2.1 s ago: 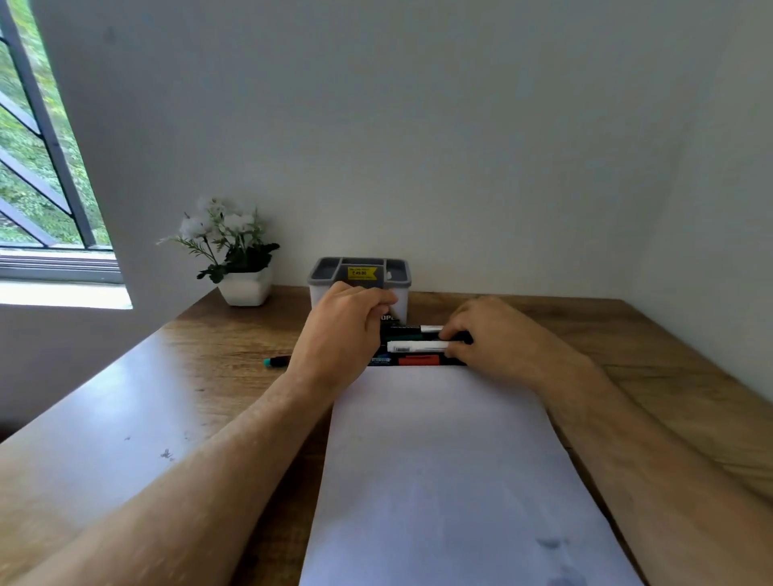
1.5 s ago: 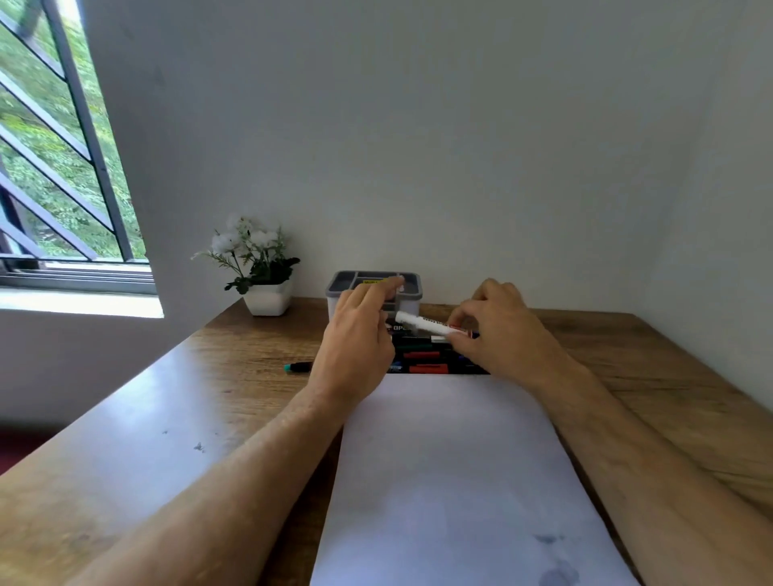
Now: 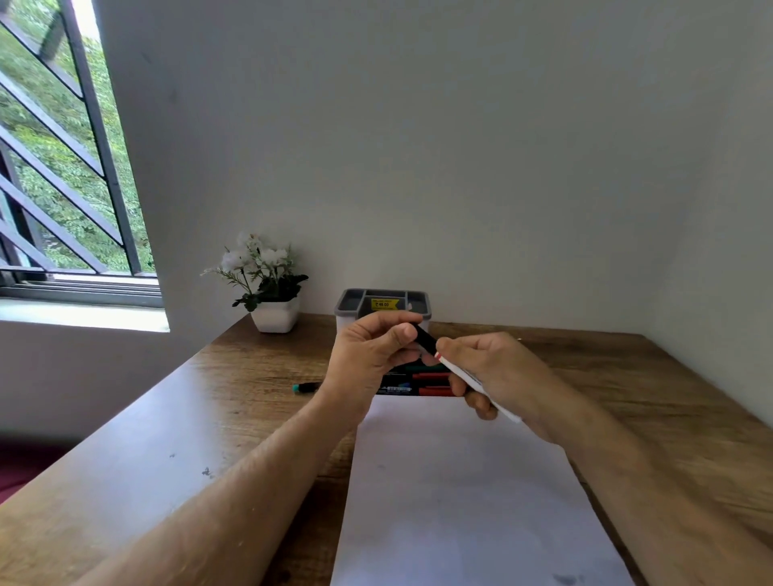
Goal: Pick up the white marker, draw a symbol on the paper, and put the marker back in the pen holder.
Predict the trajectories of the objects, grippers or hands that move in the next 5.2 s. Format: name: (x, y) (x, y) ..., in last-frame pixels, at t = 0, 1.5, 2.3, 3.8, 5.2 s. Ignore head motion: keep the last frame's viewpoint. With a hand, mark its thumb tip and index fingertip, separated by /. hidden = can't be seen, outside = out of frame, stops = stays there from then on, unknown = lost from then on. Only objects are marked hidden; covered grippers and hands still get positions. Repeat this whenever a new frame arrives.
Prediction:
white marker: (471, 381) (458, 345) (440, 371) (413, 368) (431, 359)
black marker cap: (424, 340) (360, 346) hidden hidden hidden
left hand: (412, 329)/(419, 320) (357, 334)/(378, 316) (374, 409)/(380, 407) (370, 384)/(376, 383) (369, 385)/(379, 381)
right hand: (436, 337)/(426, 362) (446, 308)/(434, 293) (403, 359)/(392, 366) (387, 376)/(393, 387) (398, 364)/(403, 377)

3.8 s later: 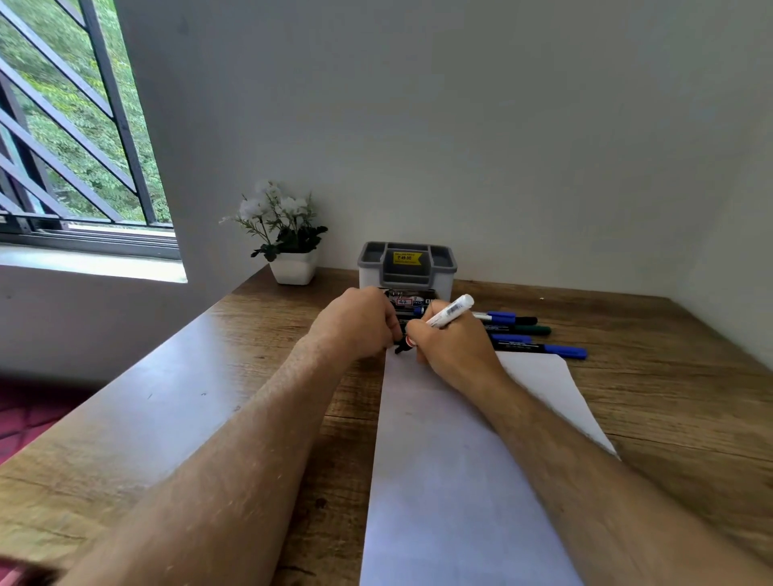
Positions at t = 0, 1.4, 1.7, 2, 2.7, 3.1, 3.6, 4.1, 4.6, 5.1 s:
white marker: (440, 319) (458, 311) (490, 294) (495, 288) (488, 280) (476, 280) (458, 282) (438, 289) stops
black marker cap: hidden hidden hidden (399, 271) (410, 272) (411, 269) (411, 267) (406, 258) (402, 253) (408, 256)
left hand: (392, 335)/(400, 334) (392, 336)/(402, 333) (397, 279)/(415, 269) (397, 265)/(406, 234) (405, 259)/(402, 260) (403, 256)/(405, 262) (398, 252)/(401, 255) (393, 244)/(396, 248) (387, 244)/(396, 242) (405, 250)/(405, 245)
right hand: (411, 327)/(418, 337) (423, 315)/(428, 328) (451, 292)/(453, 301) (458, 282)/(460, 284) (482, 270)/(482, 275) (470, 272)/(473, 281) (455, 282)/(460, 274) (436, 298)/(437, 277) (426, 298)/(433, 285) (435, 292)/(438, 290)

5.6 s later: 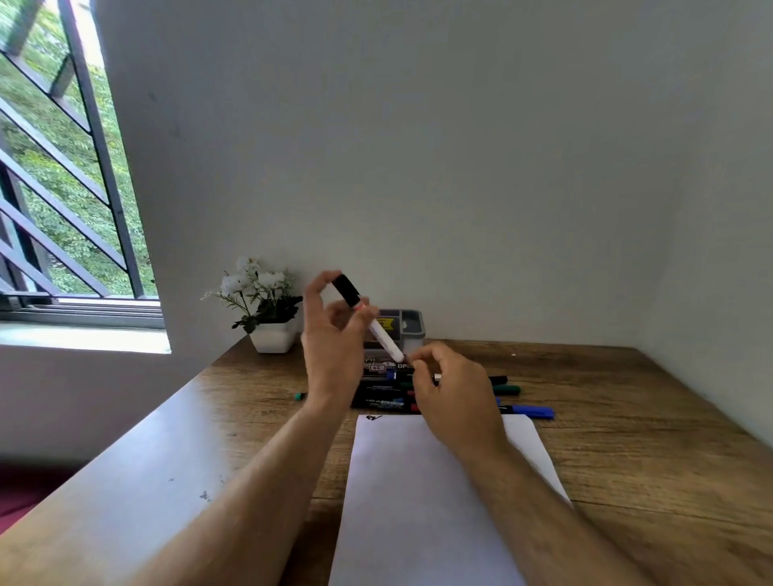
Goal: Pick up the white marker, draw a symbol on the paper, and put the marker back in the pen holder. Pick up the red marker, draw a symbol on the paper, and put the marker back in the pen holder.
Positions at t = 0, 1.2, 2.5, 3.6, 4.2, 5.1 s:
white marker: (376, 327) (358, 304) (348, 320) stops
red marker with black barrel: (389, 406) (389, 406) (389, 406) (412, 371) (435, 365) (417, 352)
red marker cap: (422, 410) (422, 410) (422, 410) (423, 324) (450, 316) (390, 332)
left hand: (373, 310)/(342, 274) (346, 293)/(355, 258) (386, 326)/(393, 332) (418, 343)/(422, 352) (397, 313)/(405, 337) (377, 309)/(387, 316)
right hand: (416, 359)/(409, 357) (397, 369)/(394, 367) (428, 404)/(427, 395) (430, 331)/(412, 341) (446, 327)/(421, 340) (411, 344)/(414, 379)

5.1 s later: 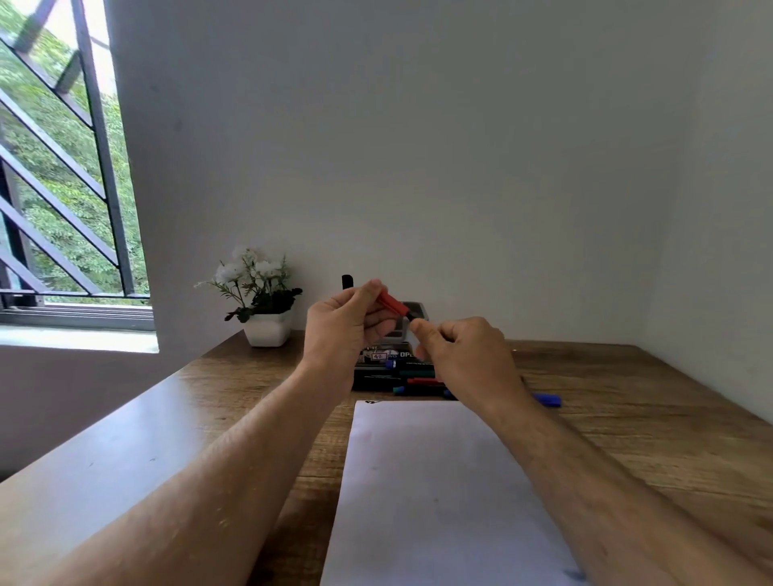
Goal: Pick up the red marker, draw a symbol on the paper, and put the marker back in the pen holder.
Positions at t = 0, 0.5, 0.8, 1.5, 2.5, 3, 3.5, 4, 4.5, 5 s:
red marker with black barrel: (420, 325) (434, 373) (443, 356) (427, 361) (424, 365) (429, 360) (459, 348) (439, 336) (436, 336) (431, 332)
red marker cap: (393, 303) hidden hidden hidden hidden hidden hidden (376, 335) (378, 329) (389, 327)
left hand: (378, 283)/(388, 292) (368, 338)/(391, 344) (378, 392)/(386, 386) (371, 406)/(391, 394) (370, 405)/(391, 394) (372, 403)/(393, 393) (376, 350)/(389, 347) (371, 323)/(378, 314) (370, 321)/(376, 318) (379, 320)/(387, 320)
right hand: (413, 318)/(416, 355) (423, 336)/(402, 335) (403, 357)/(398, 362) (395, 373)/(402, 385) (392, 370)/(396, 387) (399, 370)/(407, 380) (417, 348)/(417, 361) (438, 323)/(420, 324) (438, 320)/(430, 329) (416, 322)/(426, 324)

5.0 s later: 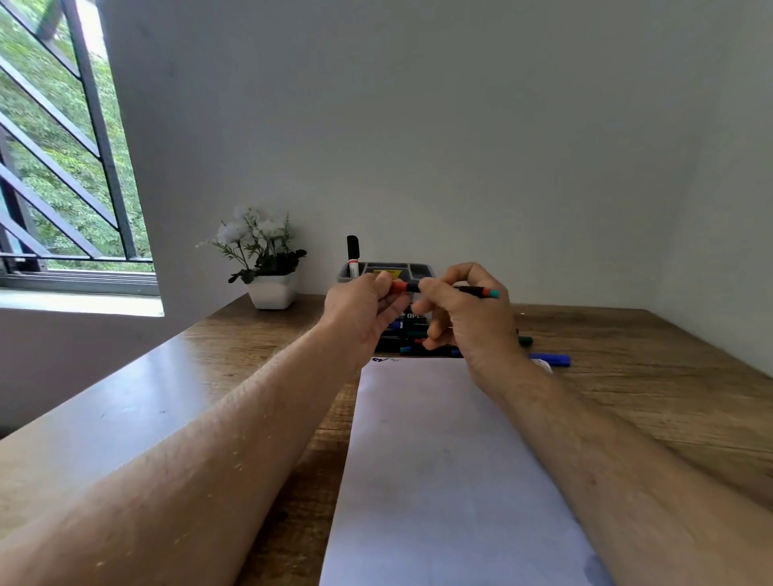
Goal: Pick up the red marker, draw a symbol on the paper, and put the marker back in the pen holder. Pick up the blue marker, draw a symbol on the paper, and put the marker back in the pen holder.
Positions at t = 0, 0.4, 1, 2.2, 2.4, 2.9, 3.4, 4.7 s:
red marker with black barrel: (441, 289) (408, 299) (415, 295) (421, 255) (419, 267) stops
red marker cap: (397, 285) (381, 283) (389, 275) (420, 229) (419, 249) stops
blue marker with black barrel: (432, 350) (432, 350) (432, 350) (432, 350) (432, 350) (432, 350) (423, 355) (459, 281)
left hand: (386, 279)/(395, 279) (371, 259)/(363, 265) (400, 270)/(380, 266) (423, 254)/(417, 230) (405, 239)/(411, 216) (404, 294)/(412, 293) (392, 289)/(396, 288) (402, 291)/(409, 279)
right hand: (426, 279)/(435, 281) (417, 299)/(406, 286) (426, 295)/(415, 300) (437, 316)/(426, 321) (434, 316)/(429, 322) (441, 338)/(436, 329) (431, 345)/(429, 340) (458, 273)/(469, 264)

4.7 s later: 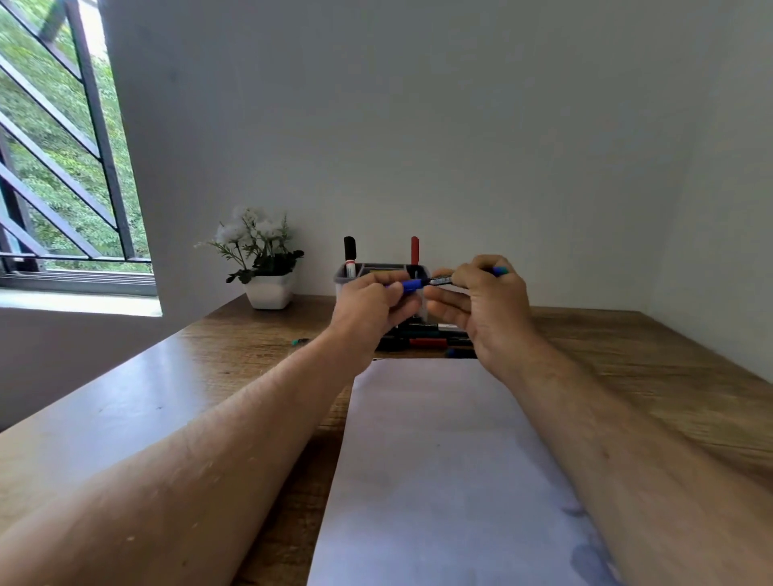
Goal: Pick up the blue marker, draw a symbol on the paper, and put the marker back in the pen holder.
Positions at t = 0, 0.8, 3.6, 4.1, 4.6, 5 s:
blue marker with black barrel: (452, 279) (426, 293) (448, 324) (455, 321) (472, 306) (470, 301)
left hand: (397, 291)/(404, 279) (391, 269)/(406, 263) unknown
right hand: (452, 273)/(463, 264) (415, 283)/(416, 293) (414, 327)/(427, 339) (419, 325)/(432, 338) (435, 309)/(441, 319) (435, 301)/(440, 312)

